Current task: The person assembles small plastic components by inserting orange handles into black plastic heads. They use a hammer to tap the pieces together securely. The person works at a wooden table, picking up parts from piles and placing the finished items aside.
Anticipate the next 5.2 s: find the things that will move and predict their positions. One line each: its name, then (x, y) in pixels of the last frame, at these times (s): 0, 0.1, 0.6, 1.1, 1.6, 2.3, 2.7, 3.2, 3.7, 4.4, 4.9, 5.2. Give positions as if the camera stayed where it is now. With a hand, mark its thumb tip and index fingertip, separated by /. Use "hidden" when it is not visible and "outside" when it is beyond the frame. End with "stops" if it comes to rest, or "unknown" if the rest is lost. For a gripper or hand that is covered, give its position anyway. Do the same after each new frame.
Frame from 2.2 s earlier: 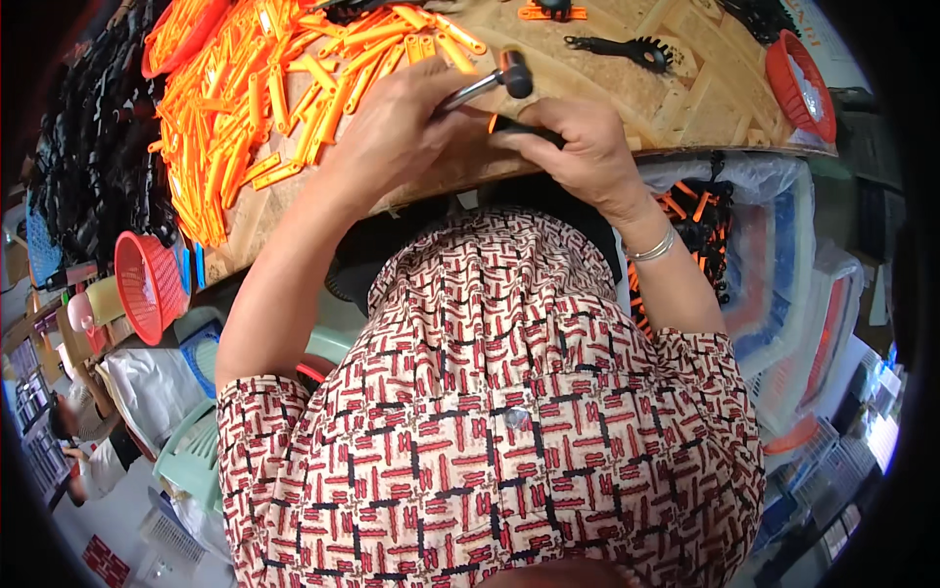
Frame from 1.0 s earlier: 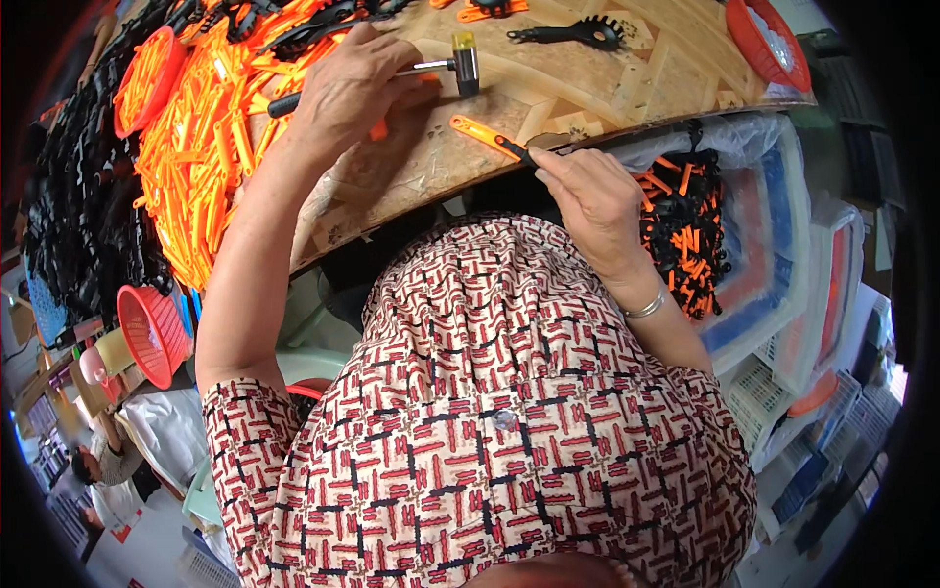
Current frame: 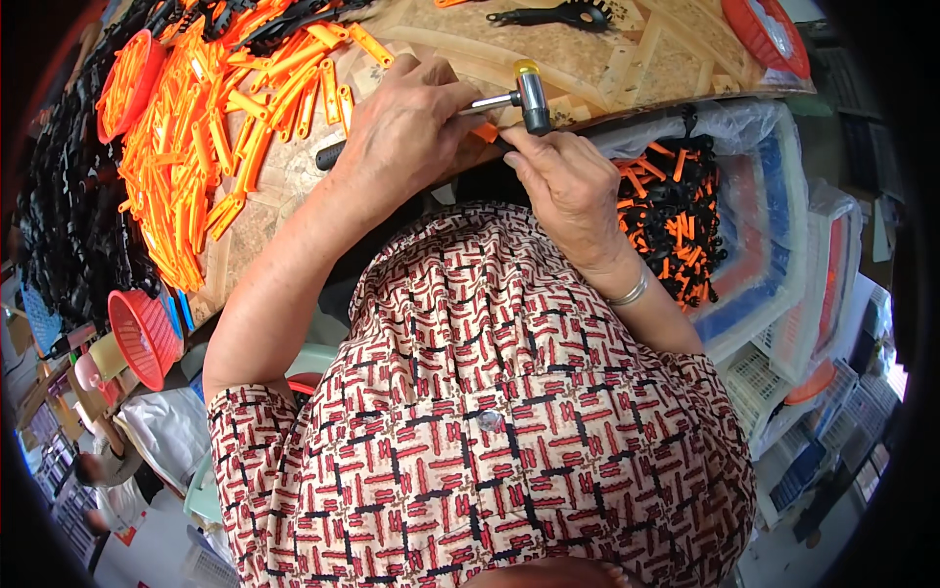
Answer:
small hammer with yellow and black head: (467, 107) (465, 98) (450, 94) (458, 143) (451, 149) (307, 158) (307, 114) (349, 62) (344, 39) (323, 34) outside outside
orange plastic handle half: (482, 129) (481, 128) (477, 126) (475, 120) (461, 120) hidden hidden hidden hidden hidden hidden hidden
black pasta server head: (558, 15) (558, 15) (558, 15) (558, 15) (558, 15) (558, 15) (477, 3) (452, 34) (512, 6) (591, 31) stops
left hand: (474, 119)/(471, 98) (471, 112)/(470, 93) (462, 105)/(462, 81) (440, 178)/(446, 123) (408, 192)/(445, 138) (339, 161)/(332, 126) (322, 126)/(316, 122) (357, 77)/(349, 57) (358, 55)/(362, 20) (346, 43)/(349, 17) (406, 2)/outside outside
right hand: (517, 160)/(507, 128) (517, 159)/(507, 127) (523, 162)/(503, 133) (525, 175)/(517, 154) (511, 168)/(512, 151) (662, 82)/(663, 67) (537, 22)/(524, 2) (490, 32)/(470, 14) (527, 26)/(521, 3) outside outside outside

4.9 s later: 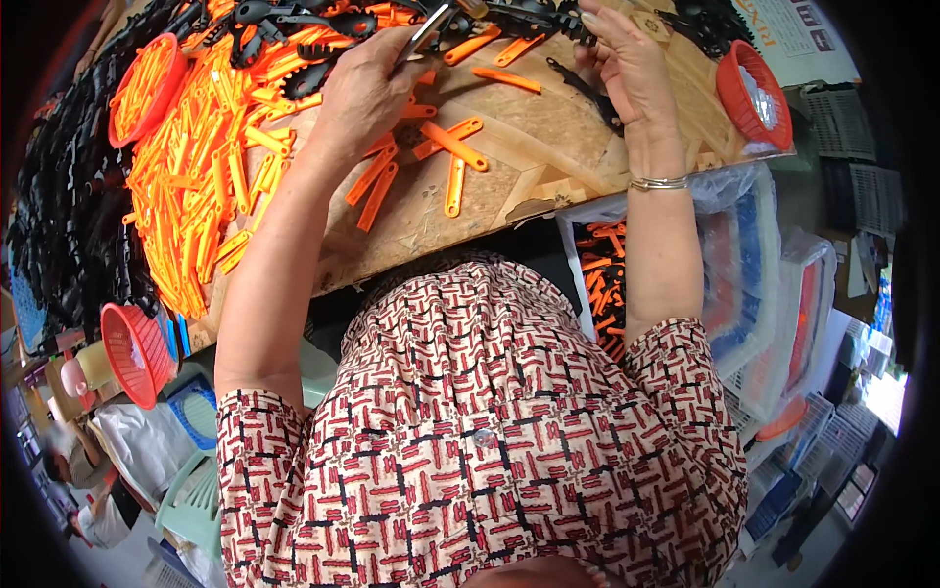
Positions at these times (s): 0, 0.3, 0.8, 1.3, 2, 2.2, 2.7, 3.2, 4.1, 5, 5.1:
small hammer with yellow and black head: (416, 41) (479, 29) (445, 25) (427, 124) (410, 99) (478, 156) (473, 166) (481, 166) (470, 202) (355, 172) (352, 174)
black utensil head with orange handle: hidden hidden hidden (562, 108) (524, 225) (516, 242) (518, 239) (520, 237) (520, 235) hidden hidden
orange plastic handle half: (454, 146) (454, 146) (454, 146) (448, 166) (436, 142) (512, 203) (504, 201) (509, 205) (509, 201) hidden hidden
black pasta server head: (566, 21) (602, 22) (570, 68) stops
left hand: (427, 61)/(429, 33) (480, 48)/(483, 29) (462, 51)/(471, 13) (433, 159)/(424, 136) (439, 119)/(437, 95) (506, 165)/(507, 154) (502, 172)/(496, 161) (509, 174)/(501, 164) (442, 239)/(477, 189) (368, 183)/(362, 151) (374, 184)/(367, 154)
right hand: (588, 22)/(582, 6) (634, 32)/(619, 33) (609, 62)/(627, 34) (572, 138)/(573, 125) (522, 240)/(506, 245) (516, 258)/(502, 258) (512, 248)/(499, 253) (515, 246)/(502, 254) (520, 231)/(507, 251) (673, 213)/(683, 214) (652, 159)/(656, 162)

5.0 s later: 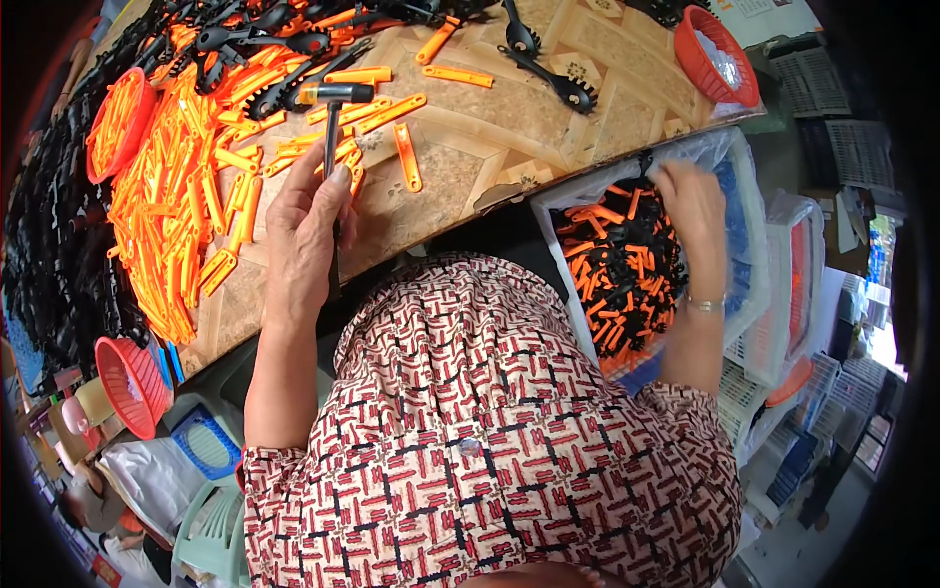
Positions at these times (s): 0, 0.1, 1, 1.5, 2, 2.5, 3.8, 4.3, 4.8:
small hammer with yellow and black head: (331, 162) (328, 165) (405, 45) (324, 96) (401, 133) (404, 148) (467, 166) (473, 161) (441, 165)
black pasta server head: (555, 81) (555, 81) (566, 147) (512, 66) (542, 89) stops
orange plastic handle half: (408, 157) (408, 157) (408, 157) (408, 157) (419, 151) (432, 143) (481, 190) (488, 185) (475, 172)
black utensil head with orange handle: hidden hidden hidden (381, 71) (519, 189) (491, 206) (493, 212) (502, 205) (496, 204)
left hand: (344, 168)/(336, 143) (350, 169)/(341, 145) (415, 50)/(396, 39) (343, 96)/(345, 121) (426, 168)/(391, 153) (407, 170)/(396, 162) (469, 176)/(469, 158) (475, 162)/(482, 145) (411, 206)/(433, 158)
right hand: (649, 171)/(659, 172) (619, 118)/(623, 121) (573, 117)/(552, 124) (509, 52)/(525, 25) (525, 230)/(525, 215) (494, 224)/(487, 227) (495, 219)/(487, 224) (497, 199)/(498, 232) (492, 200)/(488, 224)

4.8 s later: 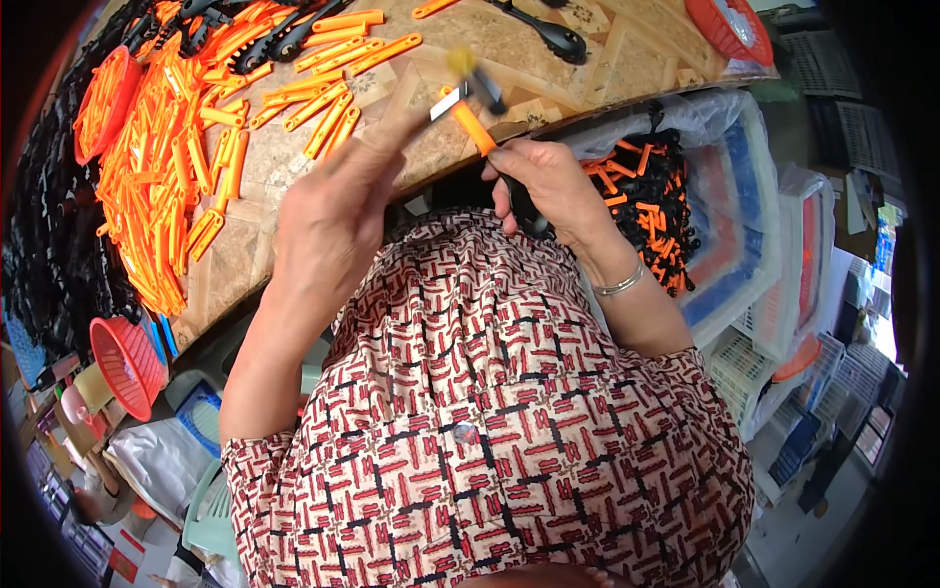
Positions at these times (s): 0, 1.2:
small hammer with yellow and black head: (426, 118) (352, 141)
left hand: (391, 167)/(415, 111) (360, 161)/(341, 123)
right hand: (491, 153)/(486, 178) (591, 46)/(600, 39)

